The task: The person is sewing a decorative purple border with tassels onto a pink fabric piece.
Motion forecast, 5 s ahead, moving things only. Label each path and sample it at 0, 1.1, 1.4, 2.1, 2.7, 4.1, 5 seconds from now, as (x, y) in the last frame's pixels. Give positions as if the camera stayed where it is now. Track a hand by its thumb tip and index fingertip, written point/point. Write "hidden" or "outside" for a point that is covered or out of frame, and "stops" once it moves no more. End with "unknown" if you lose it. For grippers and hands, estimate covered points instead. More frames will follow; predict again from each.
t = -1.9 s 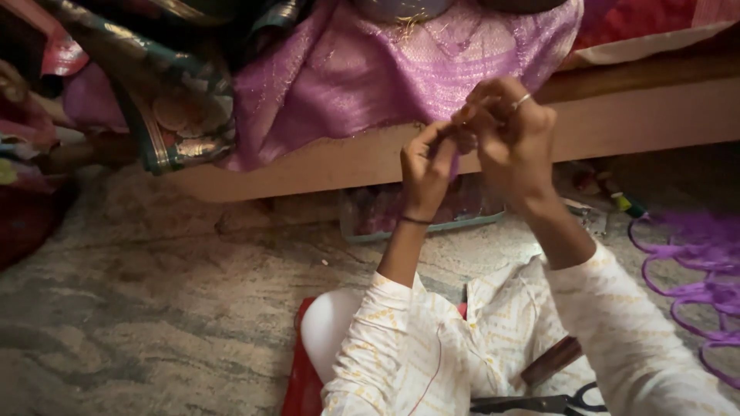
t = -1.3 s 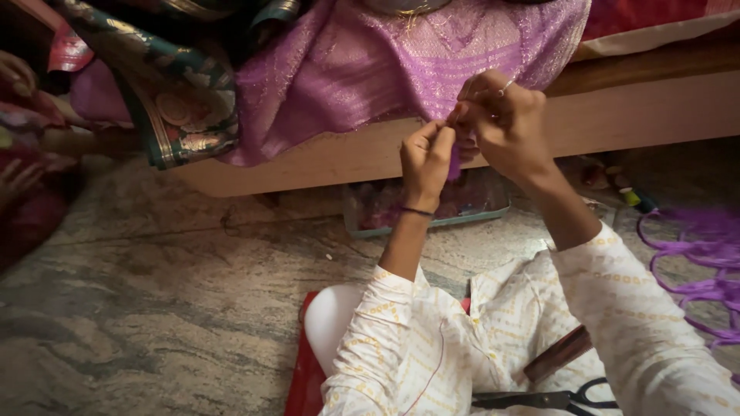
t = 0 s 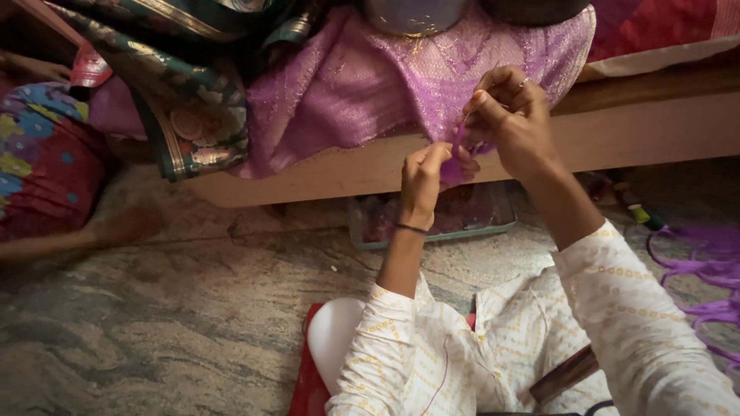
purple thread tassel: (453, 162) (454, 170) (455, 173) (462, 172) (468, 171) (449, 168) (465, 174)
pink fabric with tassel border: (414, 83) (409, 85) (408, 85) (407, 91) (419, 88) (408, 89) (424, 94)
left hand: (447, 152)/(463, 157) (448, 158)/(435, 163) (452, 165)/(442, 169) (441, 176)/(430, 177) (463, 156)/(481, 159) (441, 171)/(456, 168) (465, 161)/(480, 160)
right hand: (478, 92)/(480, 91) (474, 202)/(470, 194) (459, 221)/(447, 214) (449, 164)/(443, 169) (473, 177)/(464, 180) (471, 169)/(465, 164) (478, 222)/(468, 209)

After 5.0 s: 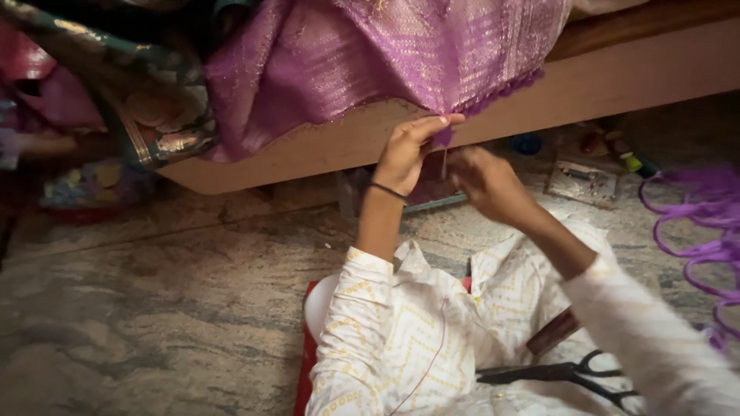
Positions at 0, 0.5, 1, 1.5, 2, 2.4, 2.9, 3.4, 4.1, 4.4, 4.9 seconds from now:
brown comb: (553, 332) (540, 223) (526, 110) (507, 127) (488, 145) (506, 155) (495, 177) (493, 302) stops
purple thread tassel: (443, 135) (437, 132) (431, 132) (427, 133) (425, 131) (425, 139) (423, 134) (430, 133) (427, 135) stops
pink fabric with tassel border: (391, 55) (382, 57) (379, 50) (376, 48) (376, 51) (376, 53) (376, 54) (376, 50) stops
left hand: (440, 121)/(456, 119) (429, 115)/(447, 114) (420, 115)/(437, 115) (419, 115)/(435, 115) (424, 122)/(437, 120) (421, 123)/(438, 125) (423, 122)/(438, 121) (422, 115)/(439, 115) (422, 115)/(441, 115) (421, 116)/(436, 119) (420, 139)/(417, 132)
right hand: (461, 183)/(450, 171) (514, 257)/(508, 255) (476, 132)/(458, 114) (471, 151)/(456, 139) (460, 126)/(448, 130) (453, 149)/(450, 155) (475, 151)/(474, 145) (469, 158)/(464, 150) (432, 129)/(436, 120) (452, 119)/(451, 118) (429, 128)/(419, 135)

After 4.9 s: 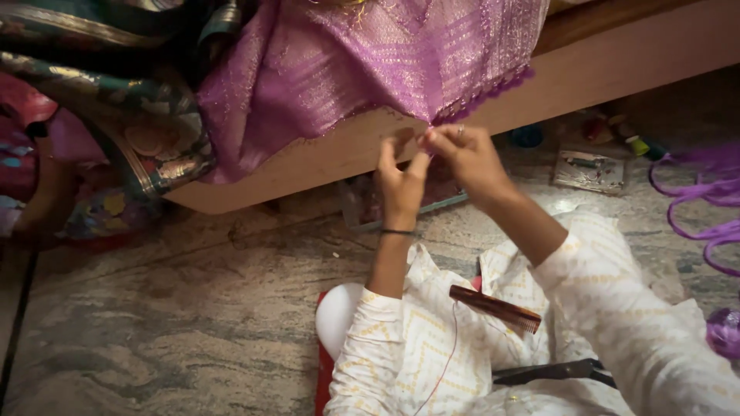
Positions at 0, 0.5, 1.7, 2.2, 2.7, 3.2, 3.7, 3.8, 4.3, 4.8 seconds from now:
brown comb: (495, 309) (495, 309) (515, 142) (511, 177) (510, 179) (504, 181) (455, 297) stops
left hand: (422, 147)/(419, 140) (430, 132)/(444, 126) (423, 121)/(437, 123) (423, 126)/(437, 126) (431, 128)/(441, 127) (429, 129)/(442, 130) (431, 143)/(440, 145) (430, 144)/(436, 142) (418, 131)/(432, 124) (424, 133)/(433, 135)
right hand: (430, 136)/(420, 143) (441, 167)/(431, 163) (482, 143)/(455, 132) (480, 158)/(474, 138) (474, 144)/(455, 143) (475, 160)/(464, 160) (485, 189)/(473, 183) (459, 141)/(450, 136) (431, 140)/(419, 147) (431, 156)/(419, 147)

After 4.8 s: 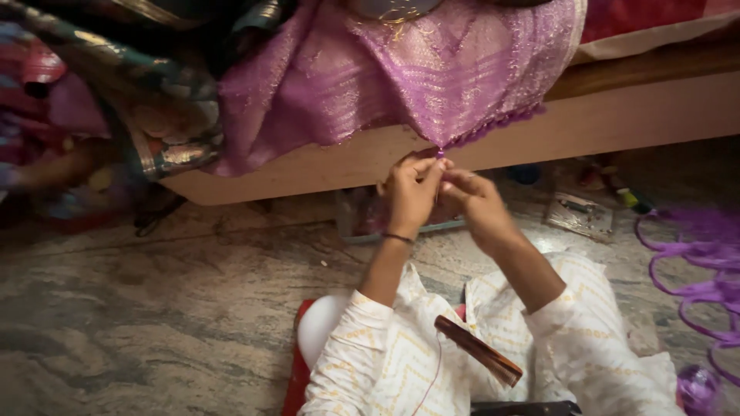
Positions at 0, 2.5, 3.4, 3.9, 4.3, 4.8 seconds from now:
gold thread piece: hidden hidden hidden hidden (441, 149) (450, 136)
left hand: (443, 162)/(451, 166) (440, 154)/(442, 155) (437, 155)/(439, 155) (435, 157)/(437, 157) (431, 154)/(437, 152) (432, 158)/(435, 159)
right hand: (446, 185)/(436, 175) (665, 412)/outside unknown

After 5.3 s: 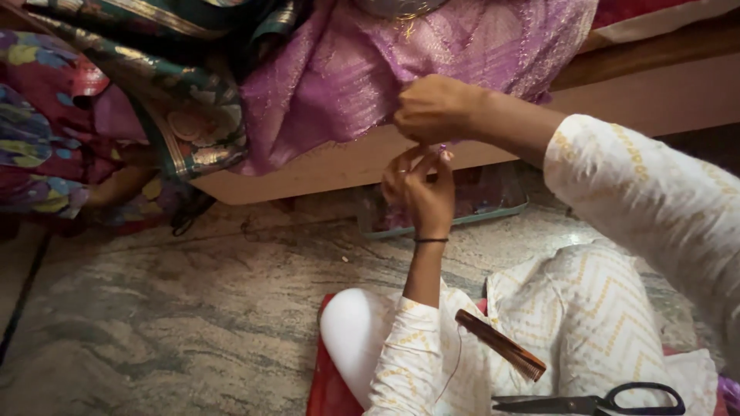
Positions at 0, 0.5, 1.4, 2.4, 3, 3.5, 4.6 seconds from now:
pink fabric with tassel border: (407, 64) (408, 72) (388, 76) (408, 65) (408, 59) (408, 57) (409, 75)
gold thread piece: (465, 139) (452, 150) hidden (460, 154) hidden hidden (496, 133)
right hand: (414, 131)/(430, 125) (456, 164)/(449, 148) (419, 134)/(426, 132) (479, 161)/(470, 150) (430, 138)/(438, 135) (445, 137)/(433, 133) (527, 139)/(525, 136)

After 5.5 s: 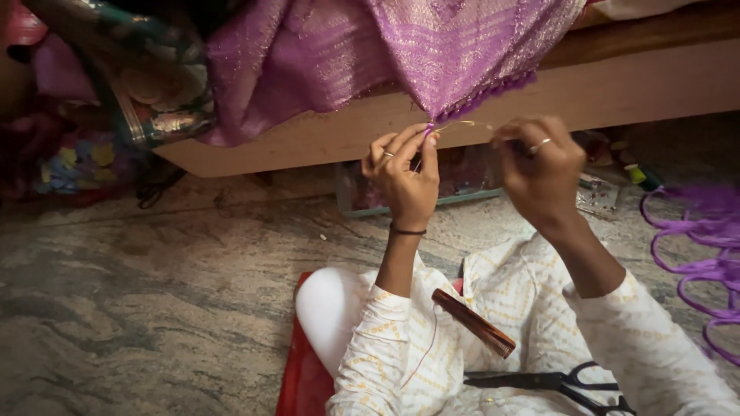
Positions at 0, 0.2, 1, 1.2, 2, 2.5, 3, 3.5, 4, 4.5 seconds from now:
pink fabric with tassel border: (390, 51) (389, 51) (391, 50) (389, 53) (391, 51) (397, 52) (394, 51) (394, 54) (389, 53) (380, 38)
gold thread piece: (462, 122) (454, 124) (454, 125) (465, 141) (462, 148) (425, 120) hidden hidden hidden hidden
right hand: (496, 137)/(499, 128) (488, 132)/(493, 109) (496, 137)/(498, 122) (499, 152)/(496, 143) (494, 165)/(492, 157) (443, 129)/(444, 121) (517, 128)/(529, 125) (484, 143)/(485, 129) (484, 156)/(472, 152) (383, 112)/(391, 110)

